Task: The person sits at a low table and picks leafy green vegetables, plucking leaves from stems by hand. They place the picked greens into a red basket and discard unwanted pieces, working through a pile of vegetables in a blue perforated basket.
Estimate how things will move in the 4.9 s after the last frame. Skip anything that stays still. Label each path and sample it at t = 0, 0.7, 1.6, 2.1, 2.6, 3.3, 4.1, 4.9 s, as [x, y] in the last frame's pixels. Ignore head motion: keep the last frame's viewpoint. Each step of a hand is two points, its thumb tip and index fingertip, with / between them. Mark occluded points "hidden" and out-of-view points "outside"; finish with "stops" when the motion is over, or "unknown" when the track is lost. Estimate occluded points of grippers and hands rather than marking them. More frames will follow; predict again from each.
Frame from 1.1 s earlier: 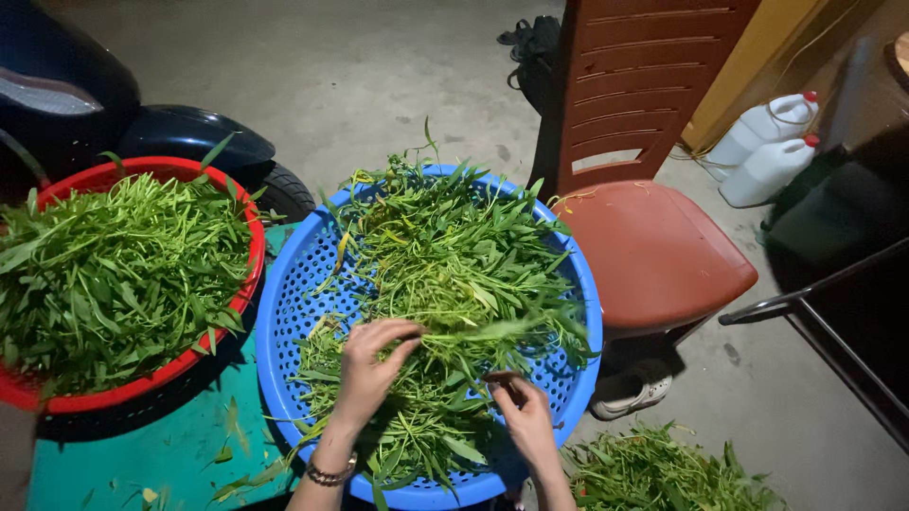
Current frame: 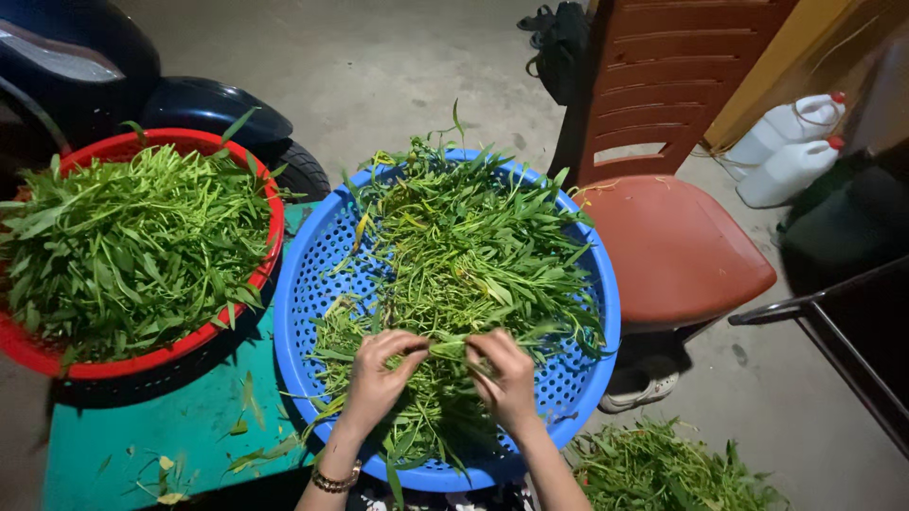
leafy green vegetable sprig: [452, 345] [485, 393] [489, 386] [491, 386] [578, 404] hidden hidden hidden
left hand: [425, 354]/[427, 344] [475, 391]/[468, 373] [477, 400]/[465, 385] [477, 390]/[469, 382] [385, 372]/[374, 362] [414, 393]/[412, 385] [316, 349]/[308, 333] [341, 384]/[355, 368]
right hand: [473, 354]/[473, 338] [502, 362]/[498, 361] [515, 362]/[513, 361] [510, 368]/[510, 371] [588, 360]/[582, 361] [458, 405]/[456, 400] [519, 375]/[510, 373] [507, 353]/[499, 345]

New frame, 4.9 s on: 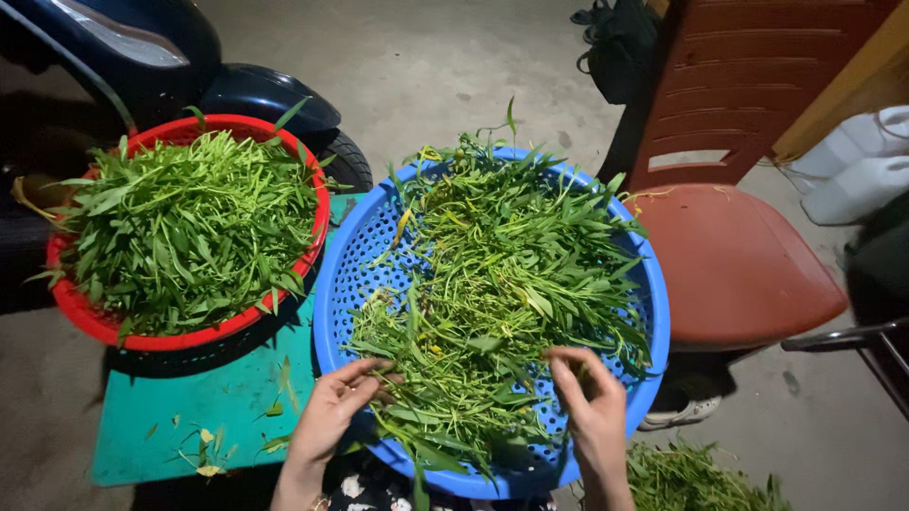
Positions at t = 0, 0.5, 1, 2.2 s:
leafy green vegetable sprig: hidden [464, 357] [536, 368] [515, 393]
left hand: [375, 382]/[390, 366] [406, 399]/[420, 385] [389, 373]/[372, 339] [484, 389]/[477, 385]
right hand: [549, 368]/[540, 358] [472, 363]/[469, 358] [564, 339]/[547, 334] [542, 388]/[536, 384]

